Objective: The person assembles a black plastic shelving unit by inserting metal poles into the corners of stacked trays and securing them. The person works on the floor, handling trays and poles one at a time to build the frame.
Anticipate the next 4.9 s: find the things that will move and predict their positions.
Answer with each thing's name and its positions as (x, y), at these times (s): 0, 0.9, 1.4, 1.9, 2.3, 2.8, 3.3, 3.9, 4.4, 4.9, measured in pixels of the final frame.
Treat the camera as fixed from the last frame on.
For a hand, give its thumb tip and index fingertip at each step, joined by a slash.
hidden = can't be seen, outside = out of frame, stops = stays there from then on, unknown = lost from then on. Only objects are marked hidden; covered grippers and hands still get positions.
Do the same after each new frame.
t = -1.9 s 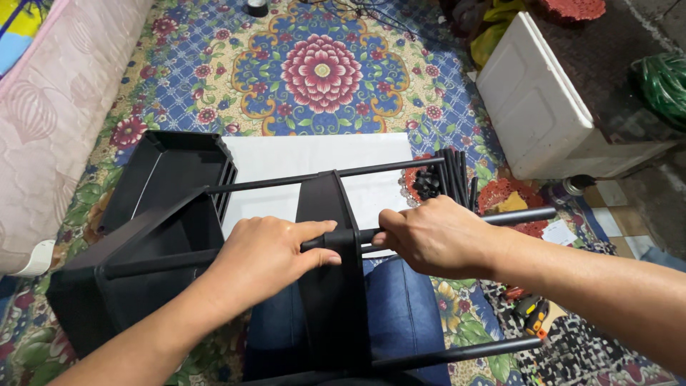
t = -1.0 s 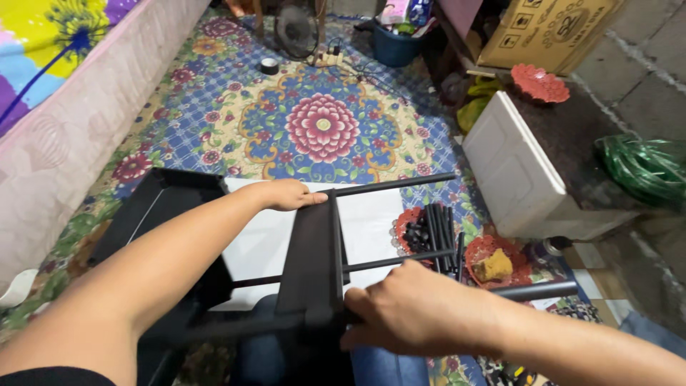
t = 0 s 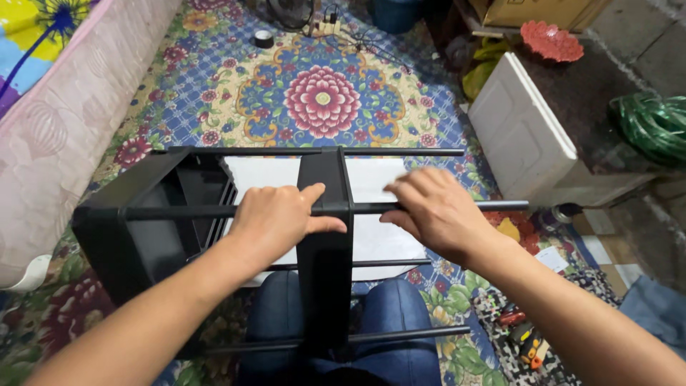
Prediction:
black shelf frame with trays and poles: (316, 244) (319, 250) (319, 247) (320, 248) (328, 239) (330, 238) (331, 255) (324, 282) (323, 291) (323, 288)
left hand: (341, 232)/(312, 196) (339, 270)/(337, 208) (339, 273)/(338, 211) (340, 270)/(338, 211) (336, 283)/(336, 224) (335, 328)/(345, 271) (329, 235)/(323, 194) (339, 282)/(317, 230) (341, 290)/(317, 247) (340, 292)/(313, 246)
right hand: (385, 221)/(390, 195) (381, 241)/(409, 235) (378, 248)/(400, 238) (372, 244)/(395, 237) (377, 159)/(385, 149) (373, 164)/(381, 152) (367, 219)/(383, 203) (359, 264)/(379, 253) (362, 268)/(382, 259) (372, 271)/(386, 261)

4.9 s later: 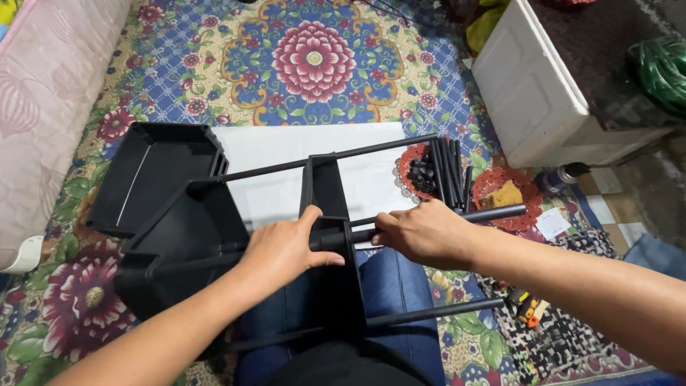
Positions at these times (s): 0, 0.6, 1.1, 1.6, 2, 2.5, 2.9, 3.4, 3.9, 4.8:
black shelf frame with trays and poles: (324, 263) (326, 262) (324, 240) (333, 213) (325, 223) (313, 228) (314, 236) (320, 239) (321, 240) (297, 176)
left hand: (342, 265)/(312, 219) (345, 268)/(316, 221) (345, 293)/(329, 238) (325, 311)/(343, 261) (333, 337)/(344, 283) (328, 201)/(301, 173) (328, 222)/(324, 186) (330, 224)/(324, 190) (330, 224)/(326, 192) (300, 118)/(292, 93)
right hand: (375, 244)/(391, 232) (376, 243)/(397, 237) (376, 177)/(387, 155) (381, 119)/(390, 112) (371, 118)/(386, 107) (365, 193)/(371, 171) (376, 210)/(403, 197) (377, 208)/(403, 200) (372, 209)/(396, 203) (365, 198)/(373, 171)

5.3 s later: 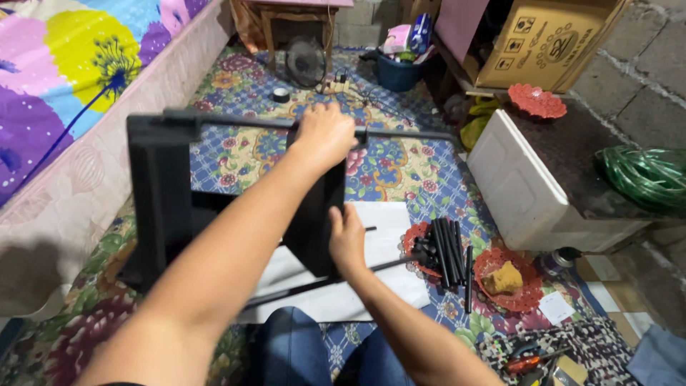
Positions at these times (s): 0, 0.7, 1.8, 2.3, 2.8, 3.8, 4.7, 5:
black shelf frame with trays and poles: (305, 209) (326, 127) (340, 125) (330, 161) (320, 189) (322, 213) stops
left hand: (353, 144)/(339, 127) (250, 191)/(240, 184) (226, 224)/(238, 224) (253, 234)/(256, 235) (282, 199)/(269, 189) (287, 237)/(265, 225) (294, 303)/(294, 300) (289, 305)/(287, 300)
right hand: (334, 208)/(337, 209) (391, 140)/(384, 134) (367, 115)/(372, 106) (341, 180)/(335, 174) (332, 215)/(326, 206) (349, 249)/(339, 235) (369, 312)/(370, 306) (365, 317)/(367, 310)

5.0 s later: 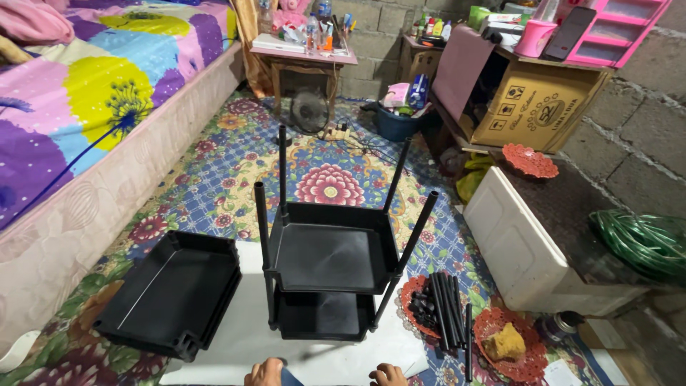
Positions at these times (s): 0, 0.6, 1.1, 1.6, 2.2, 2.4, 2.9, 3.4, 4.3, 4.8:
black plastic tray: (171, 292) (171, 292) (171, 292) (171, 292) (162, 296) (169, 305) (130, 265) (185, 118) (390, 152) (379, 150)
left hand: (283, 361)/(281, 355) (274, 283)/(264, 273) (244, 223)/(227, 186) (175, 223)/(152, 202) (141, 339)/(133, 349) (139, 353)/(127, 363) (96, 328)/(93, 329) (111, 161)/(108, 159) (314, 117)/(316, 126) (289, 144)/(306, 156)
right hand: (362, 375)/(364, 368) (392, 286)/(399, 272) (397, 221)/(419, 193) (415, 236)/(446, 218) (313, 364)/(308, 357) (308, 364)/(302, 359) (311, 351)/(305, 348) (394, 224)/(391, 216) (379, 194)/(383, 182) (380, 194)/(388, 188)

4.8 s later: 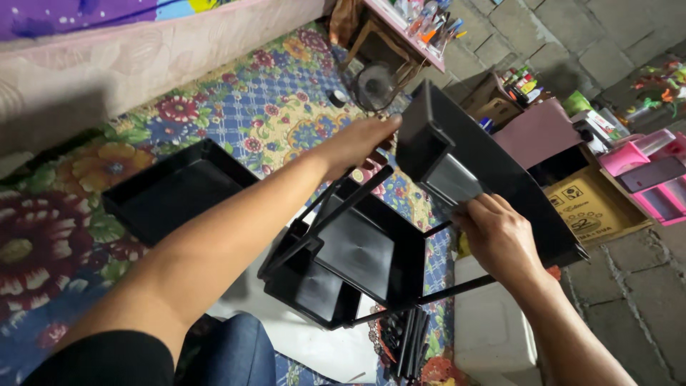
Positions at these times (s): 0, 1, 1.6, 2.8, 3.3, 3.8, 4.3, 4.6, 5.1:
black plastic tray: (482, 177) (456, 166) (470, 171) (455, 173) (459, 166) (456, 170) (455, 174) (465, 181) (453, 167)
left hand: (396, 119)/(398, 139) (394, 171)/(397, 157) (396, 123)/(392, 97) (403, 104)/(412, 92) (402, 104)/(412, 91) (402, 105)/(411, 96) (401, 108)/(409, 101) (388, 106)/(390, 100) (399, 195)/(410, 144)
right hand: (455, 219)/(467, 217) (454, 221)/(465, 227) (466, 227)/(479, 228) (455, 234)/(459, 225) (462, 231)/(466, 227) (462, 241)/(467, 237) (463, 243)/(460, 230) (469, 244)/(471, 237) (457, 237)/(468, 235)

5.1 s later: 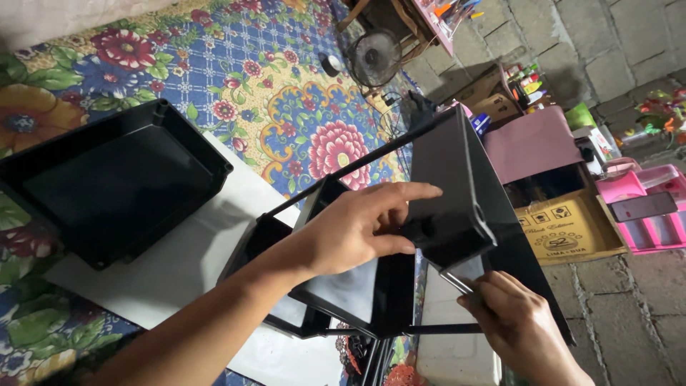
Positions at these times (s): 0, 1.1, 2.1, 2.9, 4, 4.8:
black plastic tray: (477, 220) (474, 235) (469, 223) (551, 248) (563, 262) (562, 262)
left hand: (412, 255)/(437, 193) (403, 258)/(443, 210) (413, 248)/(425, 211) (536, 315)/(560, 308) (544, 315)/(574, 308) (531, 310)/(565, 310)
right hand: (466, 301)/(480, 301) (444, 302)/(449, 292) (509, 326)/(525, 318) (503, 297)/(528, 288) (510, 306)/(525, 291) (506, 309)/(527, 293)

